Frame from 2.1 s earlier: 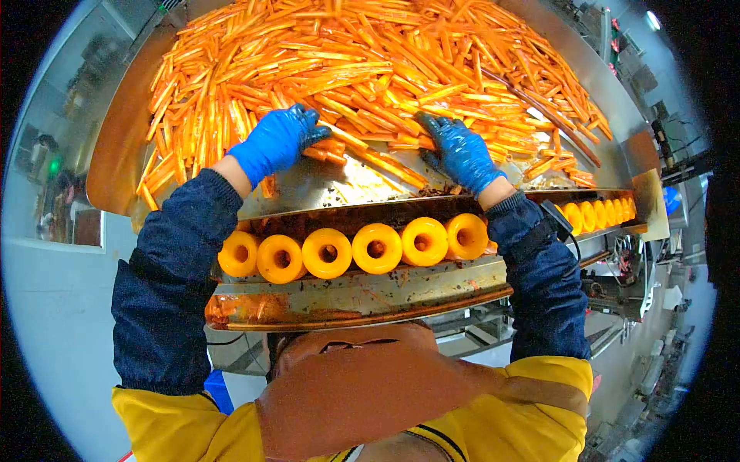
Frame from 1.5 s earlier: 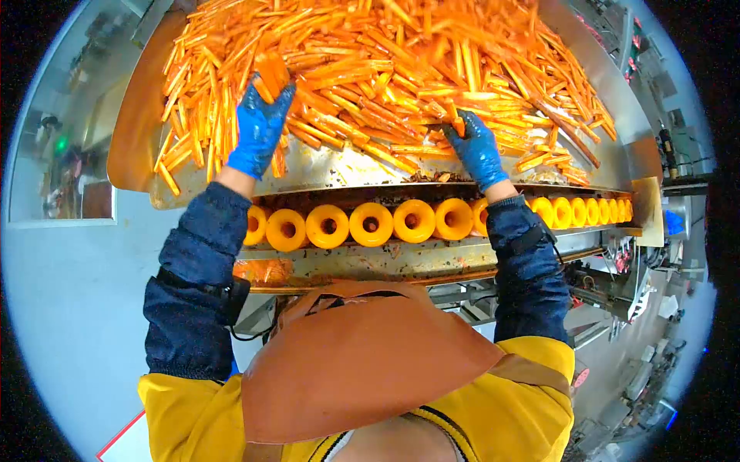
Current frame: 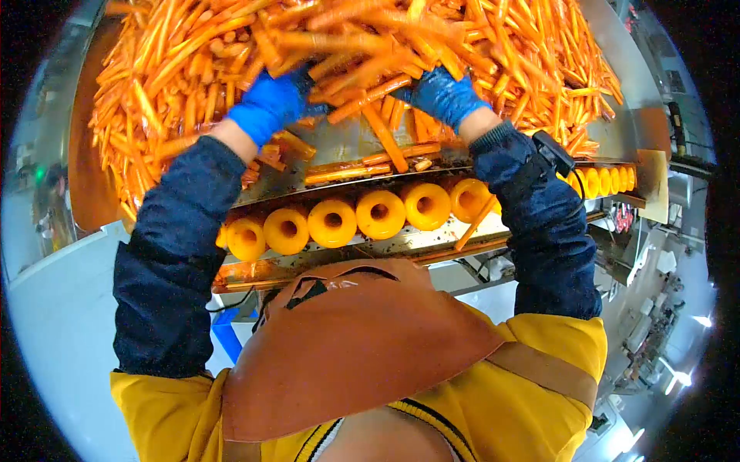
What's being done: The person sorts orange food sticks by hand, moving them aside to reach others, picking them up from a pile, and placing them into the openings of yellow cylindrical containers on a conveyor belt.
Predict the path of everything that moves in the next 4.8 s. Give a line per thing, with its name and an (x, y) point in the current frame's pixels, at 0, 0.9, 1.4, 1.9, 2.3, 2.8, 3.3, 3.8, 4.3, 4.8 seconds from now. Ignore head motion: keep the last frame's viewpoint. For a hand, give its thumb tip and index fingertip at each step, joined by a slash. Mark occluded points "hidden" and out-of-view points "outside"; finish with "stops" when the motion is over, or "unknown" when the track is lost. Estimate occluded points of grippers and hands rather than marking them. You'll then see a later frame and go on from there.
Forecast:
pair of orange sticks: hidden (423, 196) (423, 196) (462, 203) (453, 196) (514, 202) (523, 200) (497, 231) hidden hidden
long orange food stick: hidden (454, 172) (454, 172) (454, 172) (454, 172) (454, 172) (454, 172) (454, 172) (454, 172) (472, 205)
few orange sticks: hidden hidden (382, 177) (382, 177) (399, 153) (385, 142) (375, 226) (377, 226) (333, 239) hidden
left hand: (321, 111)/(322, 65) (317, 185)/(297, 115) (411, 231)/(434, 198) (393, 212)/(398, 203) (396, 206)/(406, 180) (379, 169)/(387, 149) (400, 240)/(390, 219) (427, 188)/(424, 177) (358, 161)/(360, 148) (355, 189)/(351, 176)
right hand: (389, 83)/(396, 60) (478, 257)/(480, 248) (453, 241)/(455, 237) (468, 229)/(473, 213) (467, 208)/(464, 187) (501, 202)/(511, 195) (514, 199)/(516, 196) (520, 199)/(513, 192) (474, 194)/(485, 182) (461, 202)/(472, 193)

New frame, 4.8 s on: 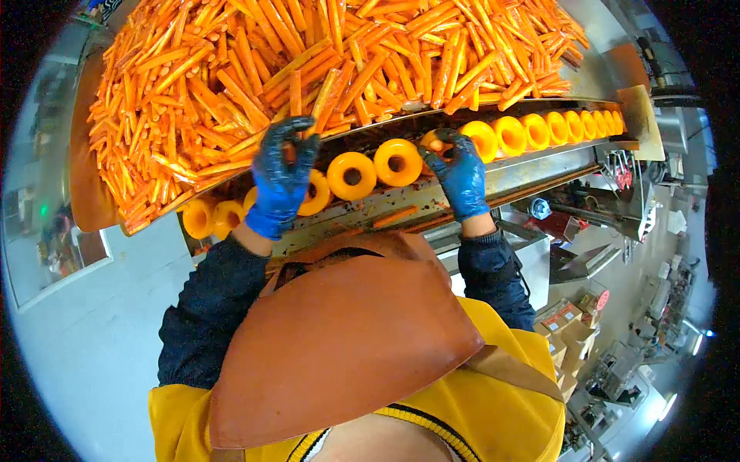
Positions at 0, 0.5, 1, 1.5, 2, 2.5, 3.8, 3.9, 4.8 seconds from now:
orange food stick: (395, 217) (395, 217) (395, 217) (392, 221) (509, 172) hidden hidden hidden hidden
long orange food stick: (437, 144) (499, 145) hidden hidden hidden hidden hidden hidden hidden
small bunch of orange sticks: hidden hidden hidden (309, 73) (314, 91) (401, 155) hidden hidden hidden
left hand: (307, 136)/(301, 122) (384, 170)/(395, 155) (356, 179)/(371, 155) (356, 103)/(356, 63) (331, 97)/(327, 74) (410, 166)/(412, 149) (354, 109)/(363, 71) (343, 102)/(358, 62) (399, 169)/(411, 159)
right hand: (429, 149)/(439, 139) (493, 155)/(514, 145) (529, 122)/(530, 121) (399, 218)/(399, 212) (497, 172)/(502, 165) (398, 169)/(405, 142) (469, 100)/(452, 78) (470, 108)/(452, 91) (395, 214)/(389, 206)

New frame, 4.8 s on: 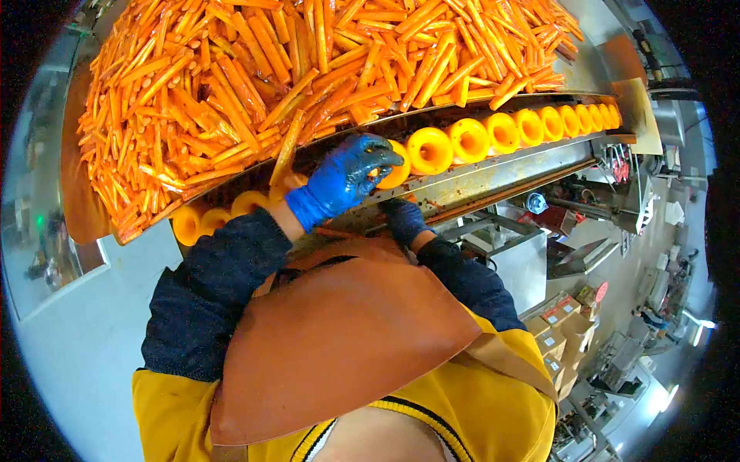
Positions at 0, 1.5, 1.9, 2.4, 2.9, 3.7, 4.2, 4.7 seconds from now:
few orange sticks: hidden (298, 128) (298, 128) (350, 140) hidden hidden hidden hidden
pair of orange sticks: hidden hidden hidden hidden (335, 166) (335, 166) (370, 107) (297, 193)
left hand: (385, 173)/(398, 163) (265, 197)/(263, 180) (250, 135)/(243, 98) (204, 135)/(184, 107) (246, 197)/(237, 177) (195, 180)/(190, 164) stops
right hand: (387, 215)/(381, 207) (326, 217)/(322, 207) (324, 108)/(302, 97) (306, 156)/(302, 140) (331, 242)/(332, 234) (262, 219)/(257, 195) (387, 109)/(390, 91) (299, 193)/(297, 171)

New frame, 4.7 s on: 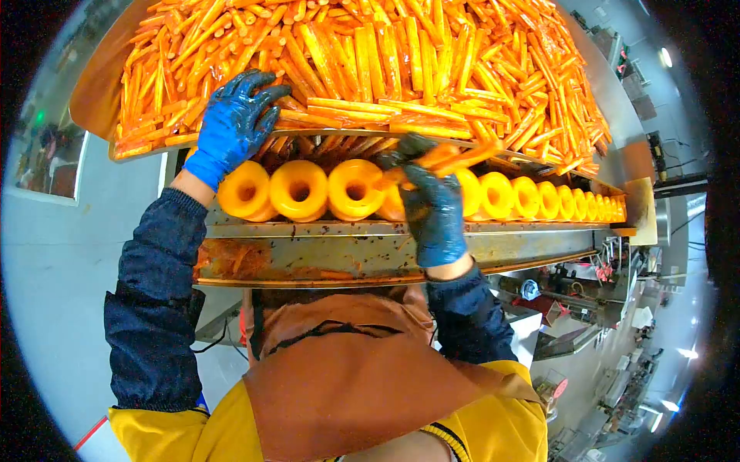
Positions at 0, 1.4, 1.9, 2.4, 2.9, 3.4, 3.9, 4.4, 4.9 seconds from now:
pair of orange sticks: (430, 127) (373, 159) hidden hidden hidden hidden hidden hidden hidden
few orange sticks: hidden (417, 126) (417, 126) (465, 127) (312, 177) hidden hidden hidden hidden
small bunch of orange sticks: hidden hidden hidden hidden (407, 85) (413, 77) (442, 107) (422, 128) (332, 179)
left hand: (273, 109)/(284, 90) (255, 99)/(259, 80) stops
right hand: (416, 174)/(420, 152) (342, 164)/(346, 134) (335, 192)/(343, 163) (436, 122)/(441, 109) (293, 174)/(298, 143) (406, 75)/(435, 64) (435, 83)/(440, 92) (423, 112)/(415, 106) (326, 174)/(330, 148)

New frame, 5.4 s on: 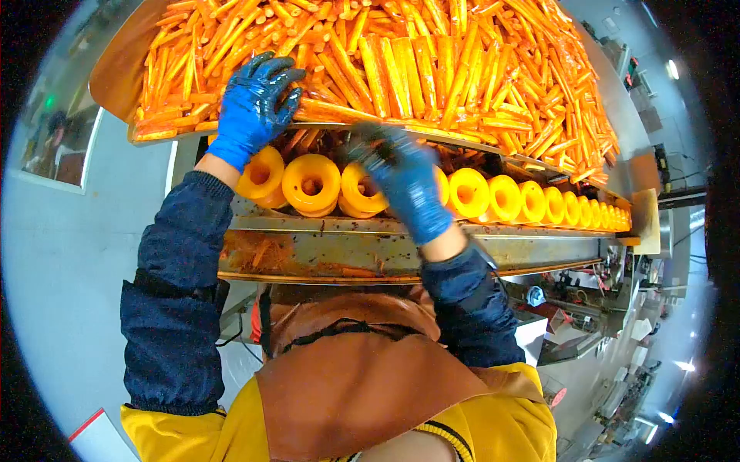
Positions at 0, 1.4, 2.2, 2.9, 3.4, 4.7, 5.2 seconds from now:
handful of orange sticks: (458, 81) (442, 158) (387, 151) (397, 161) (376, 165) hidden hidden
bundle of orange sticks: hidden (397, 78) (397, 78) (397, 78) (397, 78) (416, 55) (411, 157)
right hand: (351, 154)/(360, 130) (431, 144)/(435, 127) (369, 149)/(367, 128) (382, 148)/(390, 108) (371, 164)/(373, 140) (399, 38)/(407, 32) (394, 153)/(399, 142)

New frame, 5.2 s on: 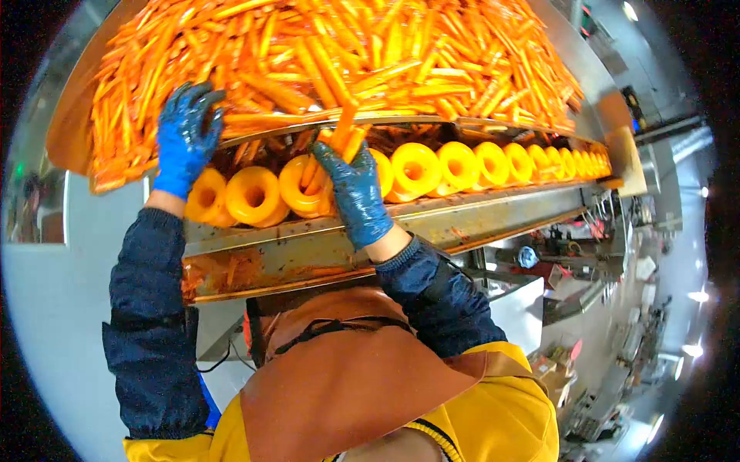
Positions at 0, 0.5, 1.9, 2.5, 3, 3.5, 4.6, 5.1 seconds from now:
bundle of orange sticks: (335, 148) (347, 157) (415, 177) (420, 144) (356, 156) (395, 153) (404, 153) hidden
left hand: (217, 111)/(220, 93) (216, 111)/(219, 93) (217, 110)/(223, 92) (216, 112)/(219, 94) (216, 112)/(218, 93) (214, 112)/(217, 94) (275, 133)/(276, 106) (290, 97)/(294, 75)
right hand: (316, 148)/(322, 135) (334, 149)/(346, 140) (396, 173)/(393, 161) (413, 132)/(408, 112) (341, 158)/(340, 126) (384, 151)/(383, 133) (385, 145)/(384, 143) (447, 100)/(443, 77)

